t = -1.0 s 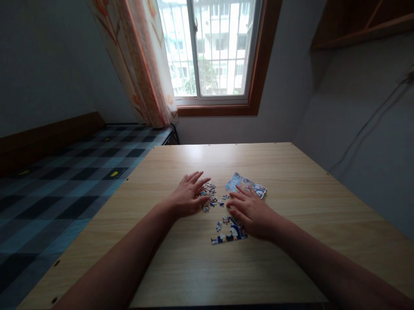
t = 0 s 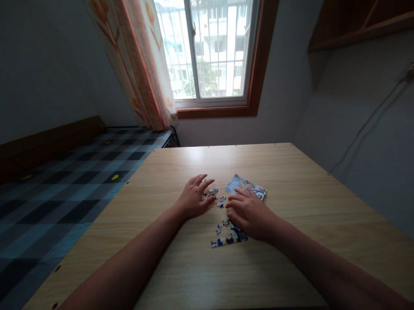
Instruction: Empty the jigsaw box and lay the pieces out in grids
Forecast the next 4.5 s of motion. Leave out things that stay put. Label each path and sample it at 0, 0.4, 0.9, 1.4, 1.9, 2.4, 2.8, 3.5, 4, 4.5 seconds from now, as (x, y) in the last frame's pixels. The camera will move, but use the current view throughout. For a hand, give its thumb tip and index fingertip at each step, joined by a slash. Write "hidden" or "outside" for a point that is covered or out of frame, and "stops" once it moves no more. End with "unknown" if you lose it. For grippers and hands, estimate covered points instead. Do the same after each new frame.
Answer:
pile of loose jigsaw pieces: (210, 195) (211, 198) (213, 197) (213, 198) (208, 198) (206, 197) (202, 196) (193, 195) stops
partly assembled jigsaw section: (230, 235) (230, 235) (230, 235) (230, 235) (230, 235) (230, 235) (230, 235) (232, 228) stops
left hand: (215, 197)/(215, 182) (219, 206)/(220, 193) (216, 201)/(219, 194) (217, 203)/(221, 196) (210, 200)/(213, 200) (215, 200)/(212, 186) (210, 193)/(209, 193) (227, 218)/(227, 213) (229, 221)/(229, 220) (227, 210)/(229, 213)
right hand: (228, 215)/(226, 212) (224, 216)/(217, 207) (230, 210)/(223, 200) (229, 206)/(223, 196) (237, 208)/(232, 206) (241, 203)/(237, 202) (239, 224)/(236, 223) (240, 237)/(238, 225) (242, 233)/(236, 219) (235, 212)/(236, 217)

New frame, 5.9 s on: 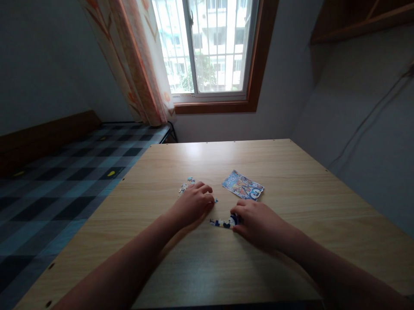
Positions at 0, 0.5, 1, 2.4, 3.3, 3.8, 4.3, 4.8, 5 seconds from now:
left hand: (213, 202)/(213, 205) (216, 227)/(217, 228) (214, 221)/(218, 222) (221, 221)/(224, 223) (222, 211)/(227, 210) (219, 207)/(225, 206) (204, 192)/(212, 185) (205, 196)/(216, 191) (220, 212)/(228, 202)
right hand: (235, 228)/(235, 222) (239, 226)/(232, 216) (238, 225)/(234, 219) (239, 206)/(226, 201) (235, 201)/(236, 205) (242, 210)/(235, 203) (237, 207)/(234, 203) (240, 208)/(233, 200) (239, 207)/(234, 205)

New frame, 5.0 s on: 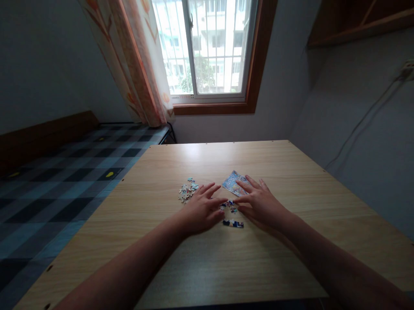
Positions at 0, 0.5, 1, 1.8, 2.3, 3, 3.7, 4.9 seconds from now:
partly assembled jigsaw section: (233, 224) (233, 224) (233, 224) (233, 224) (232, 223) (233, 220) (232, 217) (228, 211)
left hand: (221, 212)/(229, 202) (221, 212)/(227, 202) (219, 207)/(220, 191) (222, 203)/(222, 205) (216, 199)/(221, 200) (223, 222)/(227, 223) (226, 221)/(227, 220) (226, 211)/(228, 212)
right hand: (239, 207)/(234, 205) (241, 206)/(234, 203) (237, 209)/(235, 204) (235, 200)/(230, 197) (237, 227)/(237, 224) (241, 219)/(233, 219) (239, 219)/(231, 218) (232, 209)/(224, 201)

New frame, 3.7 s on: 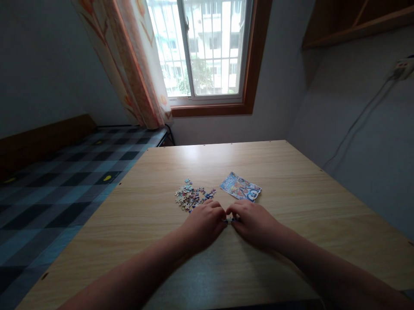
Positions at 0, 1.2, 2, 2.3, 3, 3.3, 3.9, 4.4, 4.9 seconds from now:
left hand: (224, 224)/(225, 223) (223, 213)/(225, 214) (229, 226)/(238, 218) (220, 209)/(221, 210) (199, 203)/(198, 180) (202, 208)/(203, 185) (202, 205)/(203, 197) (197, 196)/(202, 195) (197, 232)/(205, 192)
right hand: (236, 221)/(229, 220) (230, 211)/(221, 203) (240, 194)/(232, 189) (236, 198)/(229, 195) (218, 217)/(215, 198) (206, 208)/(205, 198) (212, 197)/(212, 199) (211, 203)/(203, 198) (217, 197)/(208, 191)

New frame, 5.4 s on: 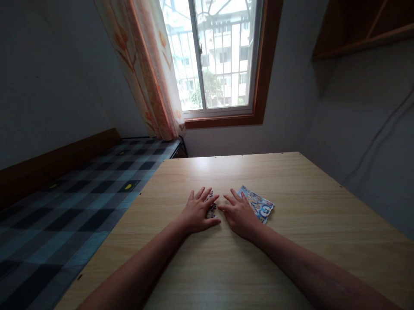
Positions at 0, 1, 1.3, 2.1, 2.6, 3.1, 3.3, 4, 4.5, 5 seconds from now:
pile of loose jigsaw pieces: (209, 208) (208, 204) (207, 204) (206, 198) (210, 196) (194, 191) (188, 189) (167, 183) stops
blue puzzle picture card: (256, 205) (256, 205) (256, 205) (251, 203) (249, 203) (249, 203) (249, 203) (248, 205) (249, 205) (219, 205)
left hand: (219, 222)/(219, 197) (209, 205)/(212, 204) (209, 199)/(209, 191) (209, 204)/(206, 189) (218, 198)/(214, 184) (213, 191)/(215, 187) (206, 186)/(207, 184) (192, 182)/(193, 175) (197, 197)/(196, 185) (217, 208)/(220, 198)
right hand: (226, 213)/(218, 209) (224, 213)/(216, 205) (230, 208)/(221, 197) (253, 187)/(247, 184) (257, 188)/(249, 184) (257, 188)/(249, 185) (256, 188)/(248, 185) (252, 196)/(242, 196) (250, 198)/(242, 201) (234, 205)/(223, 201)

